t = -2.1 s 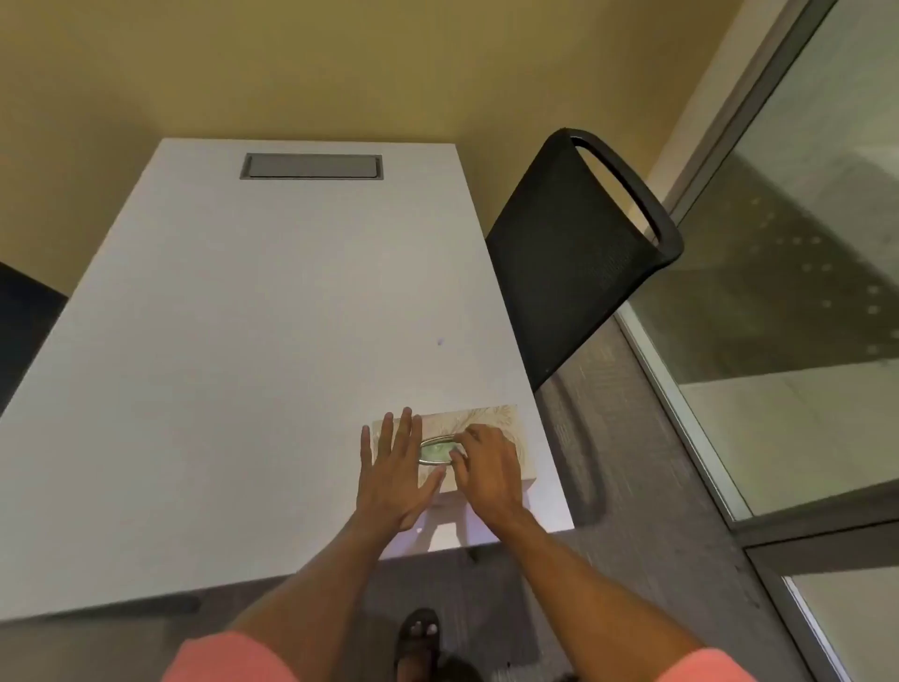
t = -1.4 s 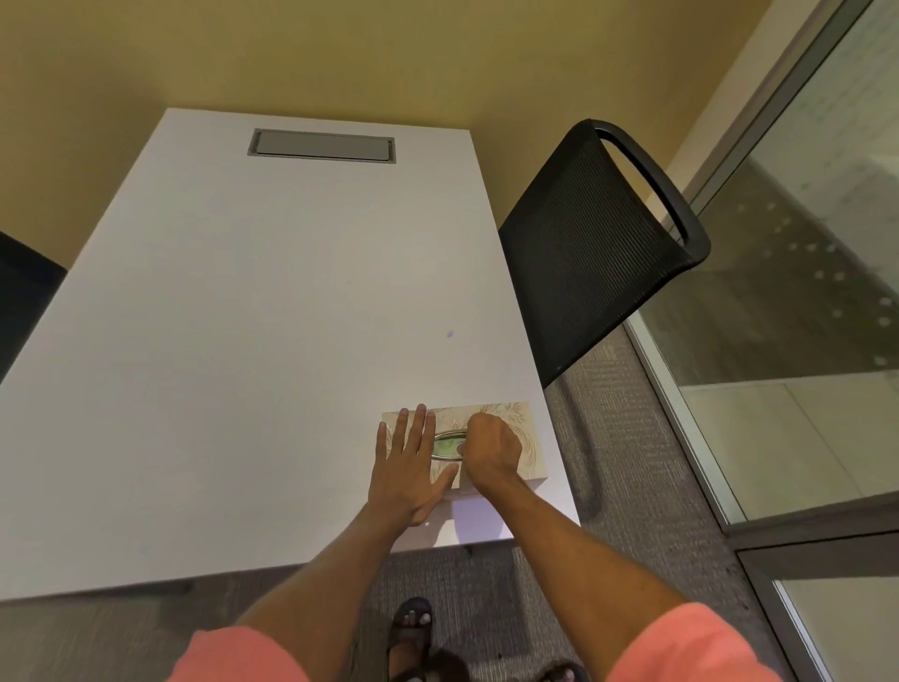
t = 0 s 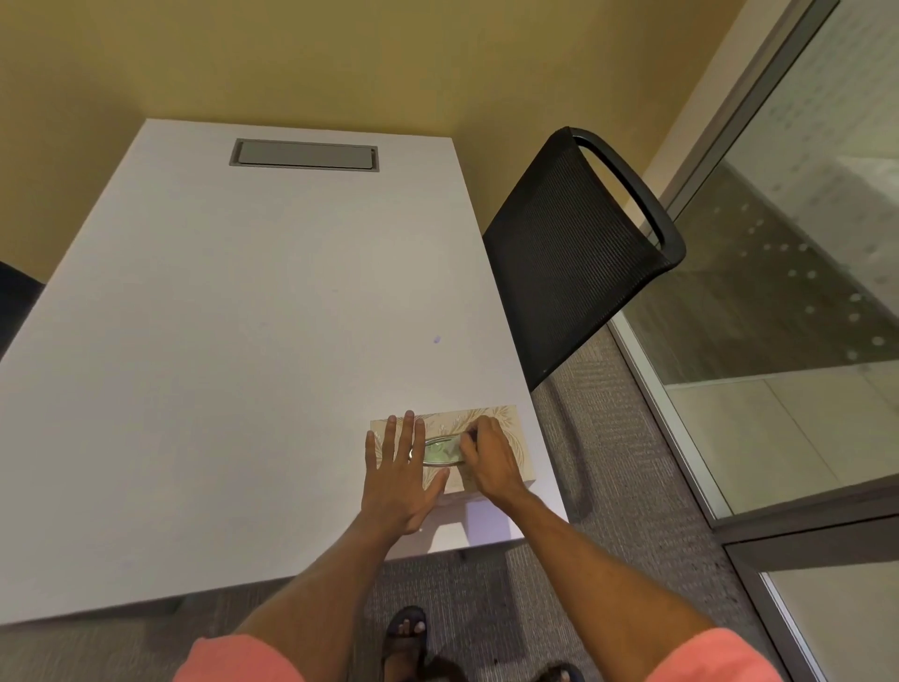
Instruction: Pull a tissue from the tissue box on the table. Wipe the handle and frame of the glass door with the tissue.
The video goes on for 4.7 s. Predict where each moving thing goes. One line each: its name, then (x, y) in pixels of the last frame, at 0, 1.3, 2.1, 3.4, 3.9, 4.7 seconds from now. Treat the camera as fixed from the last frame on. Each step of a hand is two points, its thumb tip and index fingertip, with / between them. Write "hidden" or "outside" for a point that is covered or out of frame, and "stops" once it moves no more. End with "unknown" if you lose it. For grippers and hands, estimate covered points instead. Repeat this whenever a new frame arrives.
white tissue: hidden (474, 418) (679, 431) outside outside outside
left hand: (445, 468)/(416, 419) (451, 458)/(423, 414) (675, 414)/(668, 417) outside outside outside
right hand: (465, 433)/(467, 438) (492, 386)/(486, 384) (688, 440)/(699, 425) outside outside outside

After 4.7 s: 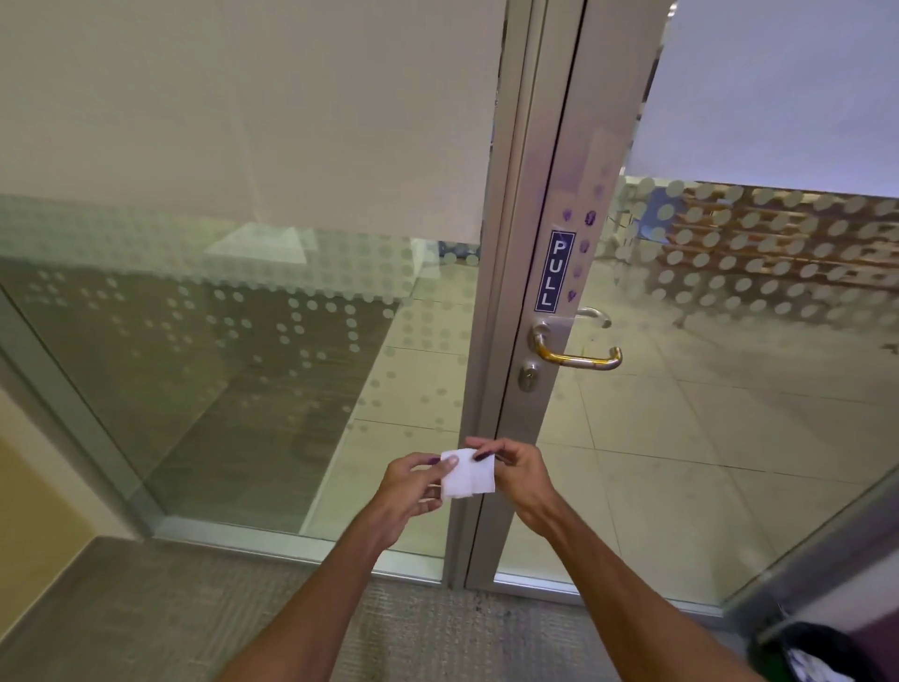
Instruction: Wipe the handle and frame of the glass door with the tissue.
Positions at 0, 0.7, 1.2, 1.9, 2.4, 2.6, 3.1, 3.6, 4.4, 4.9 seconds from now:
white tissue: (468, 474) (516, 401) (557, 331) (545, 341) (560, 345) (552, 341) (597, 348) (605, 349) (611, 346) (601, 354)
left hand: (454, 463)/(446, 464) (508, 420)/(496, 411) (513, 306)/(497, 276) (537, 252)/(526, 201) stops
right hand: (483, 466)/(472, 461) (518, 407)/(522, 400) (558, 328)/(559, 318) (535, 351)/(539, 354) (556, 387)/(544, 348) (538, 395)/(532, 349) (597, 375)/(579, 351) (616, 384)/(590, 347) (608, 361)/(607, 342) (576, 359)/(572, 361)

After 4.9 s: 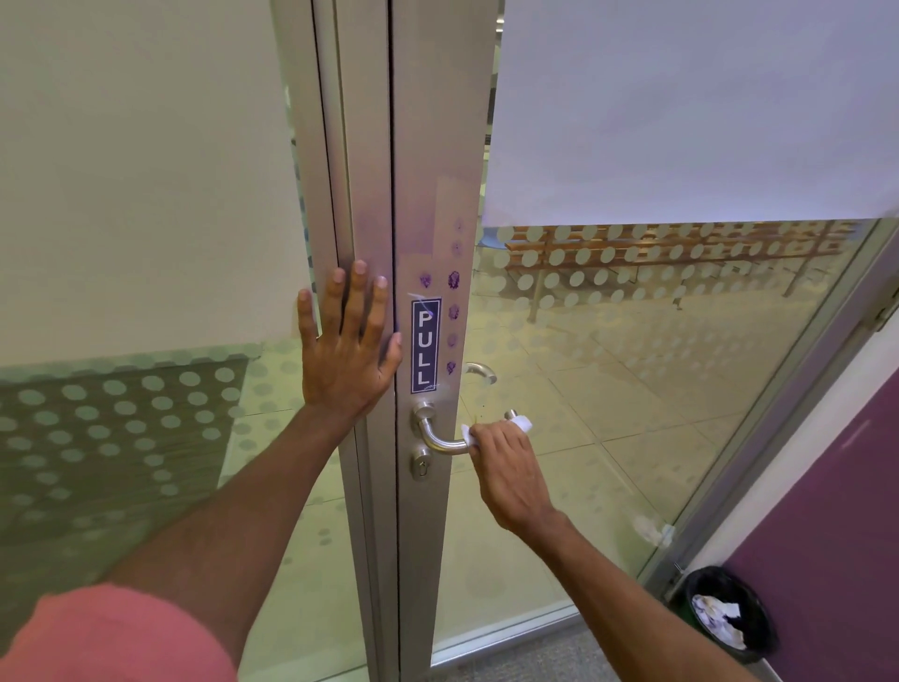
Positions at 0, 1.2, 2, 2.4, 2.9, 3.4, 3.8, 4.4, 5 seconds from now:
white tissue: (499, 429) (492, 429) (459, 435) (451, 436) (500, 415) (507, 431) (479, 456) (436, 456) (458, 475)
right hand: (473, 443)/(469, 444) (472, 443)/(467, 438) (437, 450)/(437, 446) (442, 451)/(445, 447) (514, 412)/(493, 406) (527, 430)/(511, 415) (500, 455)/(480, 435) (454, 454)/(441, 435) (479, 470)/(458, 456)

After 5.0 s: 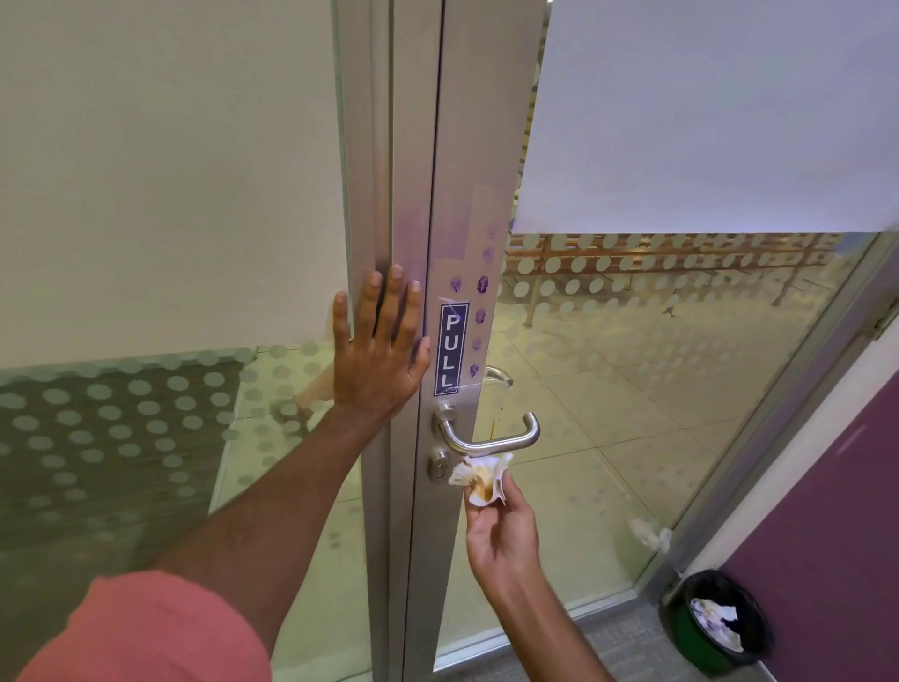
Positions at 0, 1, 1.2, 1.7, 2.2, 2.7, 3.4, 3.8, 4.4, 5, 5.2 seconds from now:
white tissue: (482, 477) (446, 422) (446, 419) (443, 413) (574, 432) (501, 417) (494, 443) (493, 432) (495, 432) (479, 535) (472, 548)
left hand: (426, 332)/(406, 279) (424, 331)/(405, 279) (425, 332)/(405, 279) (425, 332)/(407, 279) (424, 332)/(409, 281) (420, 330)/(405, 280) (421, 330)/(404, 278) (422, 330)/(407, 279) (422, 331)/(408, 282) (446, 510)/(432, 518) (468, 567)/(469, 577)
right hand: (502, 471)/(481, 458) (440, 442)/(436, 432) (449, 441)/(436, 426) (448, 431)/(442, 402) (561, 457)/(580, 433) (493, 466)/(507, 414) (471, 483)/(494, 435) (469, 484)/(482, 435) (498, 466)/(482, 442) (494, 551)/(484, 524) (492, 572)/(474, 537)

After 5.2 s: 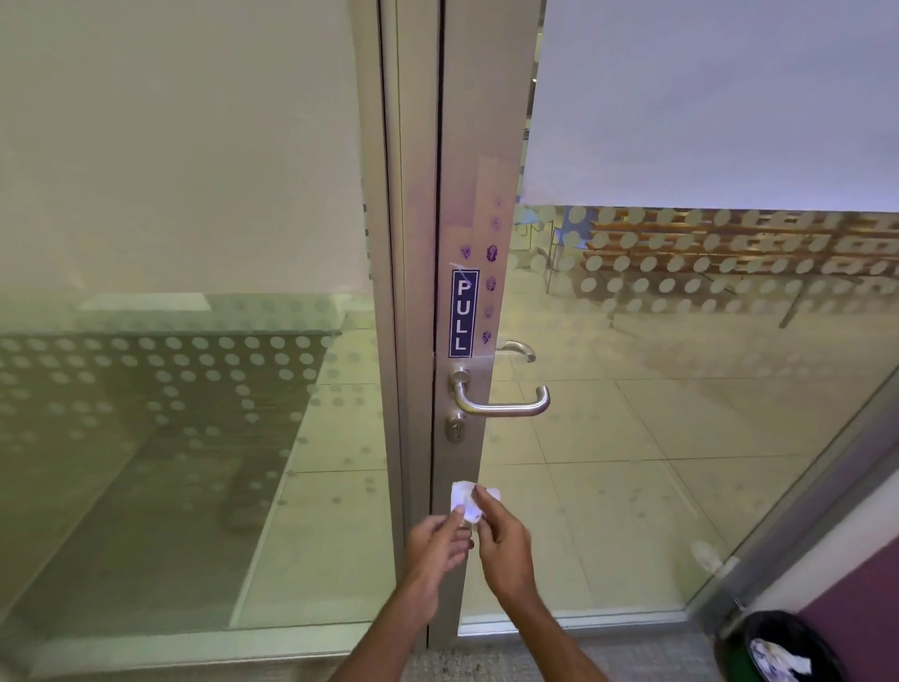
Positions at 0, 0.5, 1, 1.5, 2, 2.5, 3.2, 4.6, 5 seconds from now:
white tissue: (471, 501) (460, 501) (460, 500) (462, 474) (506, 296) (499, 229) (498, 255) (493, 229) (494, 267)
left hand: (463, 515)/(464, 526) (445, 525)/(452, 515) (442, 506)/(430, 485) (437, 471)/(428, 454) (438, 273)/(426, 213) (429, 256)/(426, 184) (423, 246)/(424, 188) stops
right hand: (485, 525)/(475, 491) (486, 495)/(501, 462) (459, 496)/(458, 489) (454, 477)/(449, 460) (511, 335)/(516, 271) (493, 265)/(503, 217) (489, 282)/(497, 245) (483, 257)/(501, 211) (484, 295)/(500, 250)

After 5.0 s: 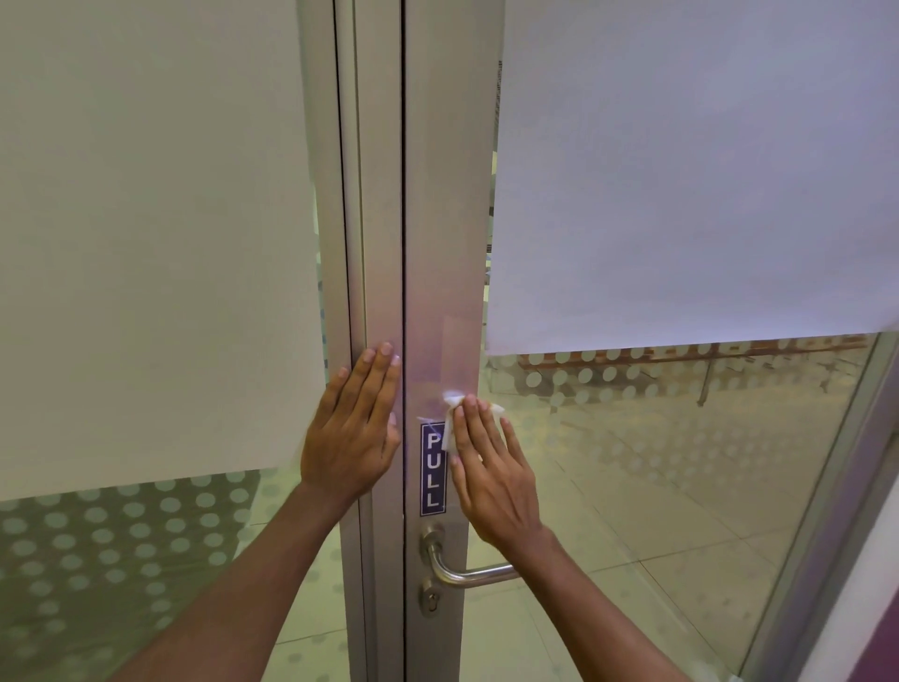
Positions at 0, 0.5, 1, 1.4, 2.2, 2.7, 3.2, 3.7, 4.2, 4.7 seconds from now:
white tissue: (464, 416) (447, 412) (431, 408) (450, 430) (469, 452) (458, 458) (457, 406) (451, 453) (450, 504) (444, 469)
right hand: (456, 447)/(468, 398) (429, 455)/(441, 407) (432, 446)/(439, 396) (461, 462)/(450, 419) (496, 489)/(457, 457) (485, 494)/(449, 463) (492, 439)/(453, 409) (483, 490)/(444, 460) (480, 536)/(442, 515) (467, 500)/(437, 480)

